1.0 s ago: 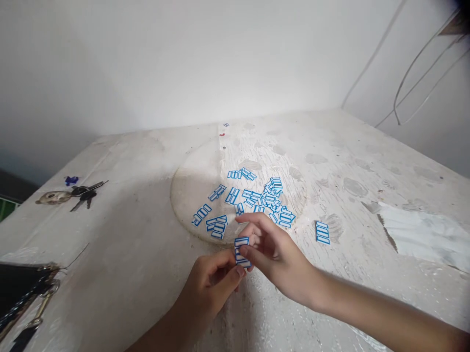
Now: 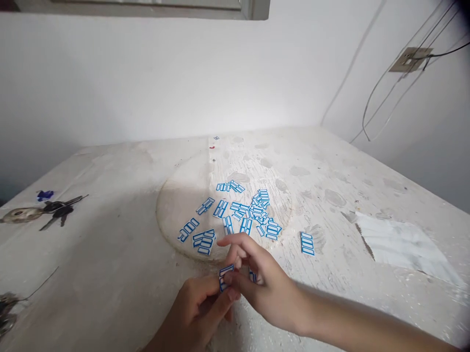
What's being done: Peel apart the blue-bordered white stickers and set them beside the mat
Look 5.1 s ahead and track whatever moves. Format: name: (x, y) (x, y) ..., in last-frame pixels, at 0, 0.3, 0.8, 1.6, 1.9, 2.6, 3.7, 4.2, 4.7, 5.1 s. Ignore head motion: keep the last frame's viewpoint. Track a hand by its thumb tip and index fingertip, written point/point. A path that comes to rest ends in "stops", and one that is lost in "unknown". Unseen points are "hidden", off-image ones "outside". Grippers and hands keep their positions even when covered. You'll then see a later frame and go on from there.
stack of blue-bordered white stickers: (227, 278) (222, 272) (223, 272) (220, 268) (223, 276) (231, 285) (224, 276) (224, 274) (226, 275) (223, 271)
blue-bordered white sticker strip: (261, 198) (261, 198) (264, 195) (236, 264) (233, 268) (237, 275) (237, 265) (234, 263) (238, 258) (236, 258)
left hand: (237, 286)/(227, 320) (230, 278)/(235, 304) (231, 277)/(234, 303) (232, 279)/(235, 299) (240, 289)/(243, 307) (247, 309)/(240, 337) (224, 284)/(227, 309) (226, 285)/(229, 299) unknown
right hand: (227, 278)/(217, 247) (266, 194)/(258, 189) (260, 198)/(262, 191) (242, 278)/(227, 235) (236, 285)/(222, 243) (240, 293)/(223, 255) (232, 286)/(217, 259) (232, 277)/(216, 262) (232, 274)/(220, 255) (229, 275)/(226, 257)

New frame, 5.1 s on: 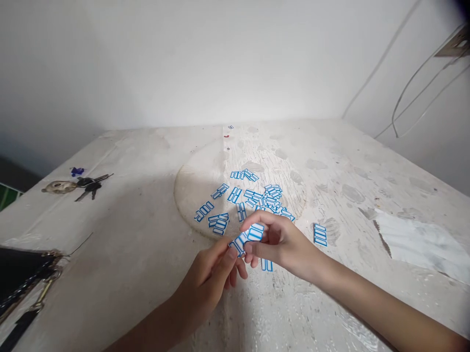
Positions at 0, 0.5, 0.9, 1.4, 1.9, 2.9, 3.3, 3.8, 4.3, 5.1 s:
stack of blue-bordered white stickers: (239, 245) (238, 242) (237, 241) (239, 240) (239, 240) (240, 247) (240, 245) (243, 250) (242, 257) (241, 261)
left hand: (238, 247)/(247, 265) (234, 243)/(235, 234) (233, 245)/(233, 237) (234, 245)/(234, 237) (233, 244)/(233, 237) (233, 252)/(237, 238) (242, 257)/(240, 237) (242, 263)/(241, 236) (246, 269)/(248, 243) (247, 269)/(249, 255)
right hand: (245, 249)/(243, 233) (244, 249)/(247, 235) (243, 236)/(245, 230) (248, 228)/(253, 224) (246, 232)/(249, 226) (241, 244)/(235, 238) (243, 242)/(237, 238) (245, 249)/(241, 243) (243, 256)/(240, 239) (236, 270)/(233, 229)

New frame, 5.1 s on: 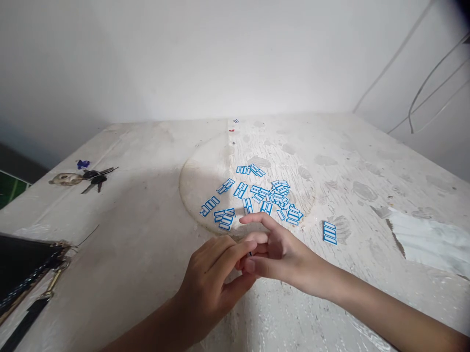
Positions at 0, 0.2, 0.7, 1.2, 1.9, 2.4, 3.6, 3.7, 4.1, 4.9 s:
stack of blue-bordered white stickers: (250, 256) (252, 256) (249, 246) (252, 246) (250, 244) (254, 248) (249, 248) stops
left hand: (255, 265)/(259, 250) (253, 267)/(260, 250) (252, 261)/(251, 237) (250, 238)/(253, 253) (249, 236)/(257, 242) (256, 250)/(262, 256) (250, 239)/(256, 245) (250, 240)/(255, 244) (247, 237)/(256, 235) (251, 241)/(256, 240)
right hand: (245, 265)/(241, 224) (246, 268)/(240, 226) (256, 243)/(255, 211) (260, 248)/(253, 214) (253, 238)/(245, 228) (251, 240)/(249, 243) (250, 269)/(233, 231) (250, 269)/(234, 231) (254, 248)/(233, 228) (249, 268)/(235, 227)

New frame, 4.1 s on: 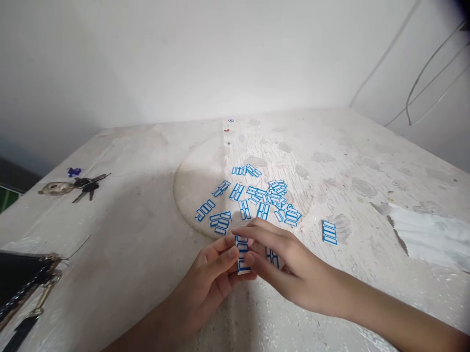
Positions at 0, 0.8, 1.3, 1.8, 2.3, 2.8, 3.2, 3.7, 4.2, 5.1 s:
stack of blue-bordered white stickers: (243, 254) (244, 254) (244, 254) (245, 254) (243, 258) (243, 257) (236, 244) stops
left hand: (242, 245)/(251, 242) (246, 249)/(252, 247) (246, 250)/(250, 249) (250, 257)/(248, 256) (247, 259)/(249, 258) (251, 255)/(249, 261) (246, 242)/(238, 246) (244, 241)/(236, 246) (242, 240)/(236, 246) (247, 243)/(238, 247)
right hand: (249, 257)/(227, 236) (245, 277)/(229, 234) (247, 276)/(229, 233) (247, 275)/(233, 236) (250, 265)/(236, 227) (257, 243)/(248, 211) (265, 193)/(258, 190) (261, 213)/(257, 201) (263, 214)/(255, 200) (286, 221)/(293, 214)

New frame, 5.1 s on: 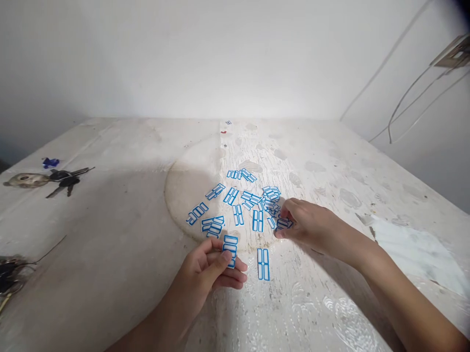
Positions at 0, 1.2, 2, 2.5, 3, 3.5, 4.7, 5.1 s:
stack of blue-bordered white stickers: (230, 251) (232, 251) (237, 253) (236, 253) (237, 252) (242, 253) (237, 252) (237, 253)
blue-bordered white sticker strip: (283, 225) hidden (253, 235) (248, 239) (240, 248) hidden hidden hidden
left hand: (241, 251)/(230, 255) (240, 258)/(238, 250) (239, 261)/(239, 252) (239, 259)/(234, 258) (238, 257)/(234, 255) (246, 272)/(239, 257) (240, 263)/(241, 262) (231, 257)/(233, 257)
right hand: (280, 229)/(286, 223) (241, 267)/(226, 244) (256, 240)/(245, 224) (250, 238)/(252, 236) (247, 251)/(235, 239) (246, 248)/(238, 234) (246, 252)/(241, 234) (245, 255)/(239, 236)

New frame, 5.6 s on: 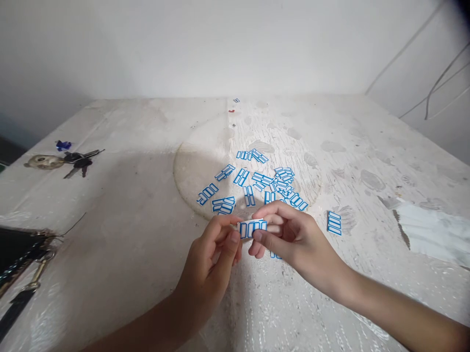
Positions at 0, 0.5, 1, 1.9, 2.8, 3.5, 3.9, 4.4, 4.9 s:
stack of blue-bordered white stickers: (251, 230) (251, 233) (251, 234) (251, 236) (248, 234) (249, 238) (250, 241) (251, 243) (249, 249)
left hand: (238, 232)/(244, 228) (239, 229)/(248, 226) (240, 227)/(250, 232) (240, 229)/(252, 241) (258, 239)/(258, 246) (256, 245)/(268, 250) (255, 248)/(267, 254) (257, 251)/(271, 254) (254, 247)/(267, 255)
right hand: (255, 233)/(256, 222) (254, 238)/(251, 225) (255, 240)/(248, 222) (253, 242)/(242, 225) (262, 231)/(259, 226) (253, 265)/(242, 221) (253, 263)/(241, 225) (256, 263)/(242, 226) (255, 269)/(238, 231)

